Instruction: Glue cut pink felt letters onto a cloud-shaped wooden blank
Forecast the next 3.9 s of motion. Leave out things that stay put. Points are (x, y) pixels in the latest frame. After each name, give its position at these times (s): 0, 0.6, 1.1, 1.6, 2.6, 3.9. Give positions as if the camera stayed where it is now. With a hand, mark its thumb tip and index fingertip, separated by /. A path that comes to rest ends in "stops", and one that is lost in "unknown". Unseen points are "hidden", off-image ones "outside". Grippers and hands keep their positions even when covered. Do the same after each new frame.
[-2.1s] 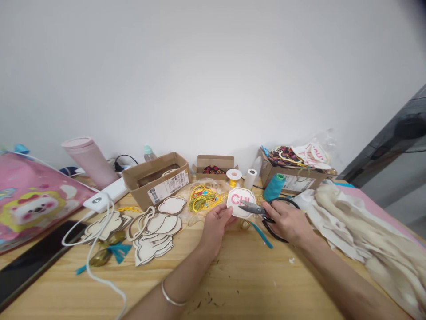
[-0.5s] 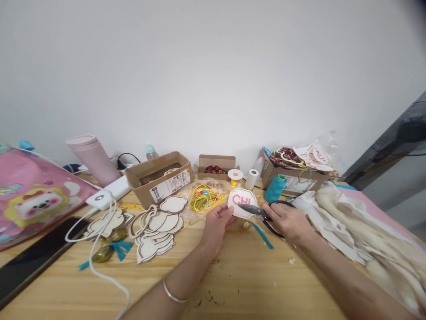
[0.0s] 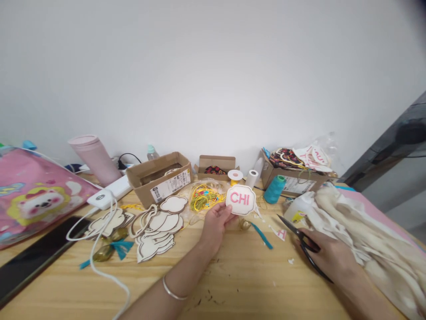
black-handled scissors: (303, 240) (311, 247) stops
wooden CHI ornament with bell and tassel: (240, 200) (217, 198) (218, 204) (232, 219) (246, 222) (229, 155)
left hand: (234, 204)/(233, 201) (225, 207)/(226, 201) (227, 209)/(231, 205) (239, 220)/(245, 222) (245, 229)/(245, 235) (203, 178)/(225, 171)
right hand: (301, 239)/(296, 231) (267, 214)/(260, 209) (249, 209)/(242, 211) (242, 212)/(240, 201) (250, 210)/(246, 219) (243, 81)/(237, 108)

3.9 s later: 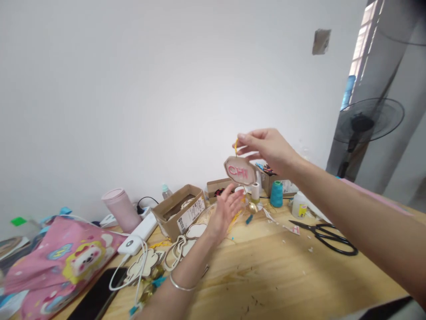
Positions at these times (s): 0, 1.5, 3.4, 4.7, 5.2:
wooden CHI ornament with bell and tassel: (240, 171) (253, 229) (254, 232) stops
white glue bottle with yellow label: (300, 204) (300, 204) (300, 204) hidden (273, 207)
left hand: (225, 192)/(236, 185) (264, 289)/(268, 279) (232, 230)/(231, 247) (232, 231)/(231, 234) (218, 222)/(223, 236)
right hand: (238, 136)/(237, 146) (249, 208)/(246, 207) (303, 185)/(305, 203) unknown

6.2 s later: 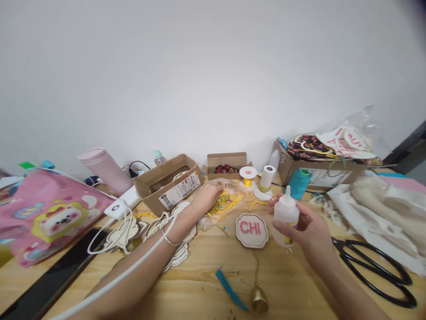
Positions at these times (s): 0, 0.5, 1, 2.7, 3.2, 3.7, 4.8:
white glue bottle with yellow label: (286, 220) (292, 218) (291, 217) (286, 208) (280, 204) (276, 187) (272, 191)
left hand: (220, 192)/(226, 194) (222, 190)/(224, 193) (222, 190)/(223, 193) (238, 239)/(240, 236) (234, 234)/(234, 249) (245, 262)/(248, 270) (248, 266)/(247, 269)
right hand: (273, 219)/(275, 200) (279, 215)/(283, 196) (284, 209)/(285, 194) (281, 216)/(280, 197) (282, 215)/(285, 196) (284, 172)/(265, 176) (254, 197)/(263, 190)

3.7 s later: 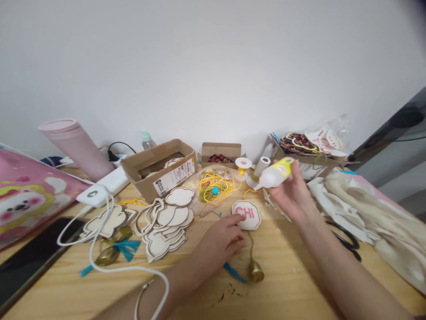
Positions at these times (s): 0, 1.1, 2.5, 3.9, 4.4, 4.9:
white glue bottle with yellow label: (275, 174) (270, 178) (265, 185) (264, 186) (268, 183) (264, 184)
left hand: (243, 242)/(245, 248) (243, 246)/(242, 249) (228, 209)/(227, 211) (232, 217)/(230, 203) (236, 227)/(240, 215) (244, 248)/(254, 233)
right hand: (287, 160)/(266, 164) (256, 183)/(262, 177) (252, 190)/(261, 183) (248, 193)/(255, 187) (252, 190)/(260, 183) (249, 191)/(258, 183)

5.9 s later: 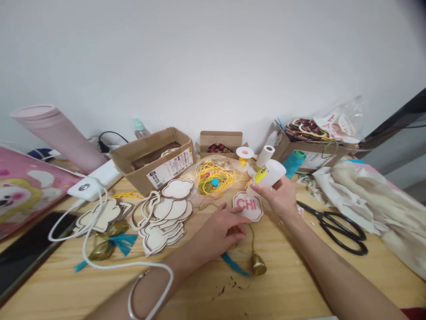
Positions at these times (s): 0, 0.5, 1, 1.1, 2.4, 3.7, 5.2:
white glue bottle with yellow label: (268, 175) (281, 173) (275, 176) (275, 176) (268, 176) (273, 173) (272, 174)
left hand: (243, 236)/(253, 224) (238, 212)/(235, 195) (239, 209)/(233, 193) (240, 211)/(233, 194) (240, 216)/(238, 222) (247, 220)/(248, 218) (241, 215)/(243, 219)
right hand: (251, 183)/(261, 175) (267, 177)/(268, 167) (258, 187)/(261, 178) (257, 188)/(261, 179) (250, 185)/(260, 177) (255, 181)/(263, 173) (254, 181)/(262, 174)

